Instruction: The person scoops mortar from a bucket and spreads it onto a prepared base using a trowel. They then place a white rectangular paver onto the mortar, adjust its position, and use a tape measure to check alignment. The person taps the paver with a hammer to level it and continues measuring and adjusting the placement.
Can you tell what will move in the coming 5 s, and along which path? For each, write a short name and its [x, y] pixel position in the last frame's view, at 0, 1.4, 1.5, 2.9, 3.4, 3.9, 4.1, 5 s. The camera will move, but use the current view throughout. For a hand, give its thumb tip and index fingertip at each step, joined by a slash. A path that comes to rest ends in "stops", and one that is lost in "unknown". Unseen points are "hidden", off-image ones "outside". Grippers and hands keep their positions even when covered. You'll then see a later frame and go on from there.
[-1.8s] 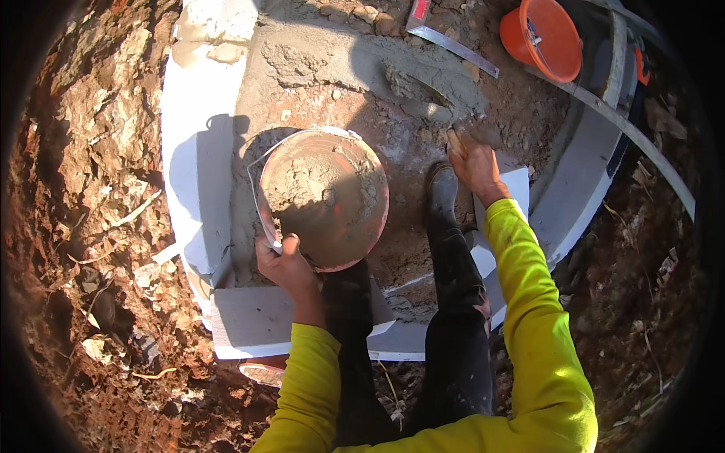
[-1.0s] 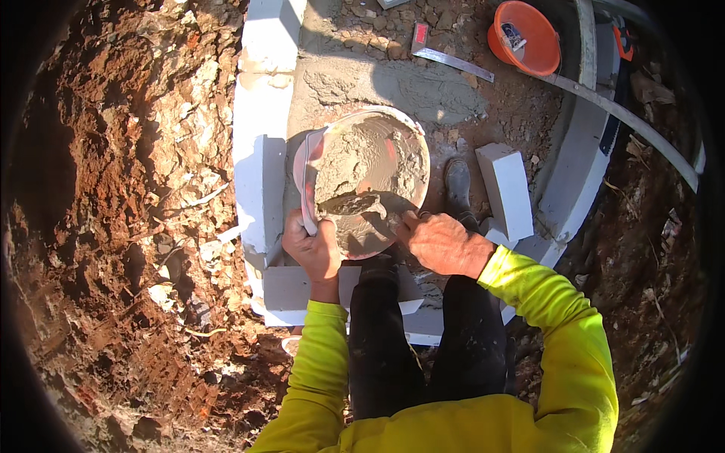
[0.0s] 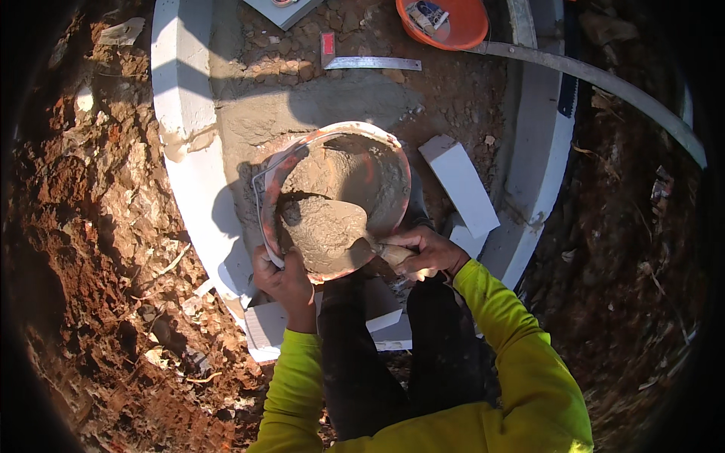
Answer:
mortar-stained orange bucket: [335, 200] [260, 274] [259, 275] [306, 225] [312, 244] [315, 238] [316, 234] [319, 231]
wooden-handled trowel: [357, 238] [295, 222] [301, 223] [407, 146] [408, 87] [368, 78] [347, 92] [355, 78]
left hand: [291, 250]/[285, 256] [241, 316]/[237, 321] [240, 316]/[235, 319] [283, 273]/[278, 275] [301, 277]/[297, 279] [305, 271]/[300, 272] [305, 269]/[300, 270] [309, 263]/[306, 268]
right hand: [398, 268]/[377, 243] [362, 276]/[329, 246] [371, 283]/[341, 255] [438, 211]/[430, 183] [416, 123]/[424, 107] [387, 103]/[390, 89] [366, 105]/[370, 96] [384, 110]/[386, 96]

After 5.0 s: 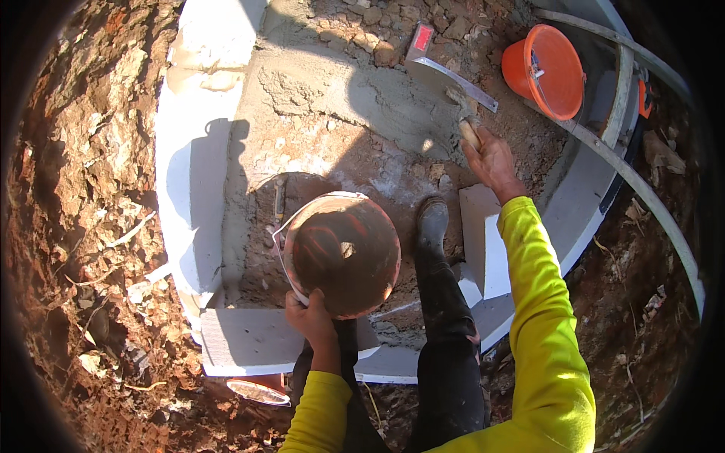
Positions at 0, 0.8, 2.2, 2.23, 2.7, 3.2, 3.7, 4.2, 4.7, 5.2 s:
mortar-stained orange bucket: [341, 255] [325, 257] [332, 258] [331, 258] [320, 257] [309, 257] [303, 260] [311, 257] [315, 257] [327, 256]
wooden-handled trowel: [450, 93] [329, 74] [457, 132] [453, 128] [351, 112] [313, 103] [316, 125] [279, 98] [417, 145] [475, 165]
left hand: [317, 291]/[312, 296] [305, 300]/[300, 302] [310, 295]/[304, 299] [309, 295]/[304, 299] [301, 294]/[296, 297] [296, 297]/[290, 296] [291, 299]/[287, 301] [296, 298]/[291, 299] [296, 293]/[292, 295] [306, 293]/[300, 290]
right hand: [467, 143]/[472, 129] [361, 87]/[356, 82] [448, 166]/[459, 155] [444, 166]/[455, 154] [366, 154]/[371, 133] [311, 133]/[315, 137] [320, 170]/[332, 154] [285, 123]/[290, 125] [407, 178]/[413, 177] [461, 180]/[464, 184]

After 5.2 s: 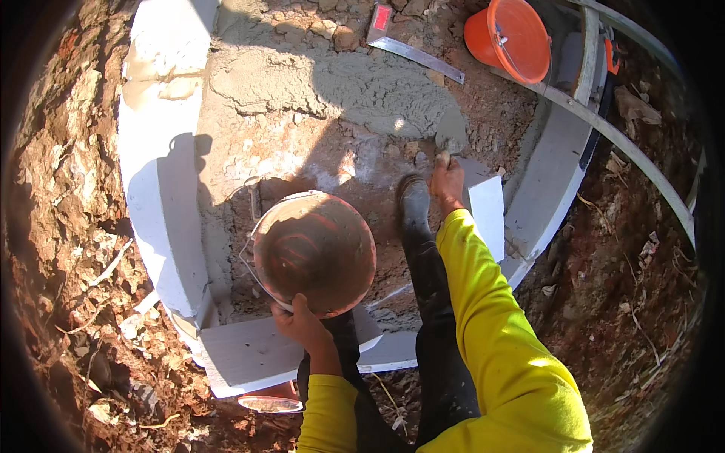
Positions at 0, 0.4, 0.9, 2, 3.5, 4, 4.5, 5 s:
mortar-stained orange bucket: [314, 254] [316, 258] [308, 265] [300, 263] [331, 254] [331, 253] stops
wooden-handled trowel: [449, 138] [407, 139] [267, 144] [295, 131] [409, 143] [396, 159] [457, 141] [433, 161]
left hand: [299, 296]/[293, 293] [305, 299]/[299, 298] [303, 307]/[299, 311] [295, 308]/[289, 309] [316, 297]/[310, 296] [316, 295]/[311, 295] stops
right hand: [437, 155]/[440, 159] [406, 186]/[414, 176] [291, 160]/[298, 147] [306, 150]/[318, 149] [416, 167]/[421, 167] [408, 181]/[413, 183] [448, 161]/[443, 169] [434, 169]/[435, 180]

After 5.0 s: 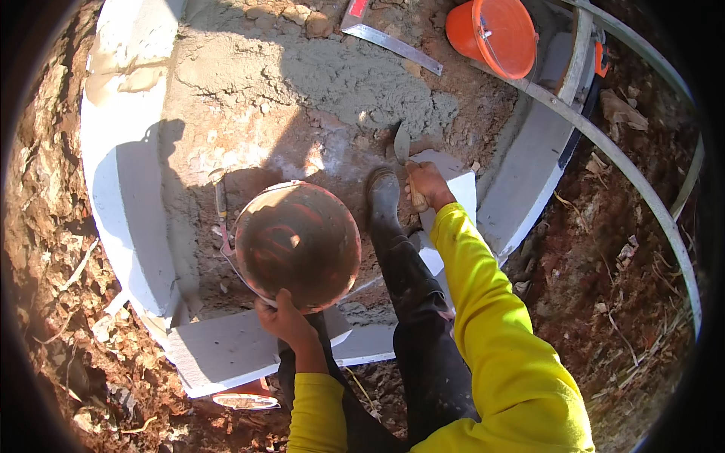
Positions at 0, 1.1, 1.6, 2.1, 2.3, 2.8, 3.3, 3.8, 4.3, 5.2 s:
mortar-stained orange bucket: [297, 246] [300, 245] [278, 250] [270, 252] [268, 255] [268, 255] [270, 253] [274, 252] [285, 248] [320, 254]
wooden-handled trowel: [404, 154] [380, 119] [432, 86] [321, 76] [277, 62] [224, 64] [271, 90] [346, 107] [438, 129] [339, 249]
left hand: [283, 291]/[277, 290] [287, 290]/[280, 288] [274, 294]/[270, 299] [272, 297]/[266, 302] [271, 297]/[264, 303] [272, 299]/[264, 298] [271, 297]/[265, 296] [269, 295]/[263, 297] [276, 291]/[271, 297] [303, 272]/[292, 275]
right hand: [405, 163]/[405, 174] [379, 136]/[381, 145] [419, 125]/[430, 115] [305, 123]/[318, 104] [264, 114]/[274, 99] [259, 112]/[248, 94] [302, 142]/[291, 116] [349, 149]/[350, 141] [430, 149]/[427, 155] [398, 253]/[390, 234]

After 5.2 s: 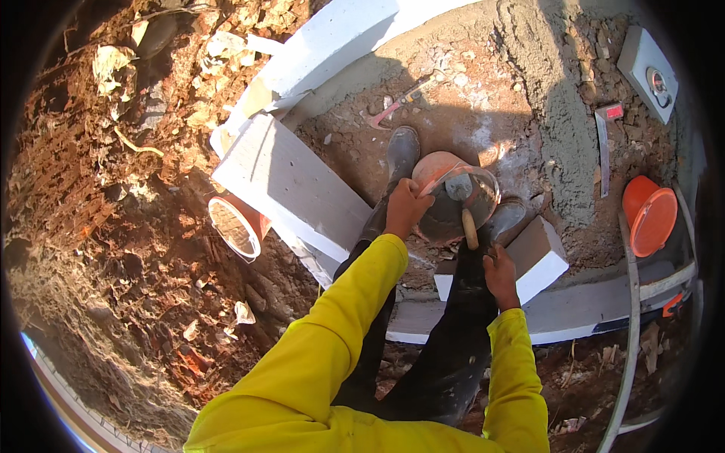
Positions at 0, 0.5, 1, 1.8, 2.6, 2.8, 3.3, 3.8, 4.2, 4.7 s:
long white rectangular block: [294, 190] [295, 186] [294, 175] [274, 197] [531, 319] [530, 328] [566, 246] [559, 158] [556, 134] [575, 135]
left hand: [425, 196]/[414, 188] [314, 210]/[269, 218] [331, 217]/[281, 222] [303, 269]/[266, 246] [497, 383]/[570, 377] [512, 381]/[579, 375] [579, 296]/[631, 304] [578, 179]/[626, 201] [570, 148]/[617, 171] [566, 145]/[611, 160]
right hand: [486, 258]/[493, 243] [482, 271]/[491, 255] [319, 189]/[333, 170] [306, 180]/[314, 174] [531, 293]/[521, 269] [539, 297]/[532, 272] [574, 244]/[571, 215] [575, 188]/[571, 162] [575, 165]/[569, 140] [545, 225]/[540, 220]

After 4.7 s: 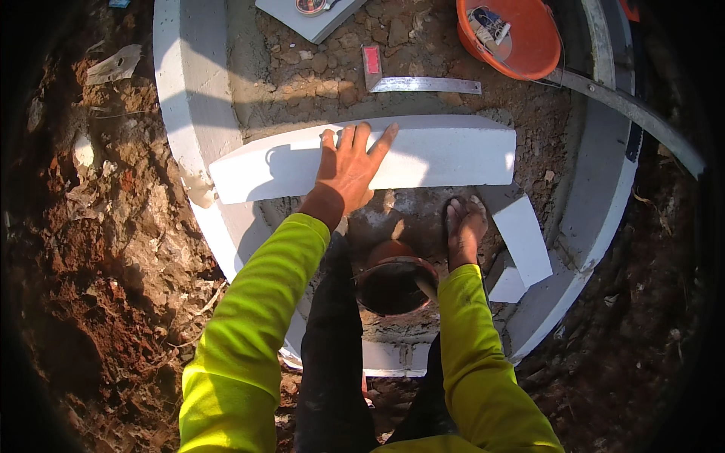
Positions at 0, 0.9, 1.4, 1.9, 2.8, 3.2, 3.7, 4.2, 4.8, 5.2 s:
long white rectangular block: [368, 156] [349, 162] [346, 163] [346, 163] [357, 160] [352, 157] [350, 160] [351, 160] [369, 154] [369, 154]
left hand: [367, 187]/[391, 128] [266, 180]/[221, 176] [273, 173]/[225, 189] [267, 164]/[225, 189] [266, 167]/[231, 186] [266, 167]/[236, 186] [265, 166]/[230, 186] [264, 166]/[229, 186] [269, 190]/[232, 191] [300, 281]/[265, 258]
right hand: [472, 199]/[470, 195] [484, 183]/[478, 125] [478, 188]/[478, 127] [475, 193]/[472, 132] [472, 192]/[467, 133] [471, 188]/[463, 130] [472, 190]/[465, 132] [471, 191]/[464, 132] [507, 256]/[542, 220] [510, 272]/[543, 239]

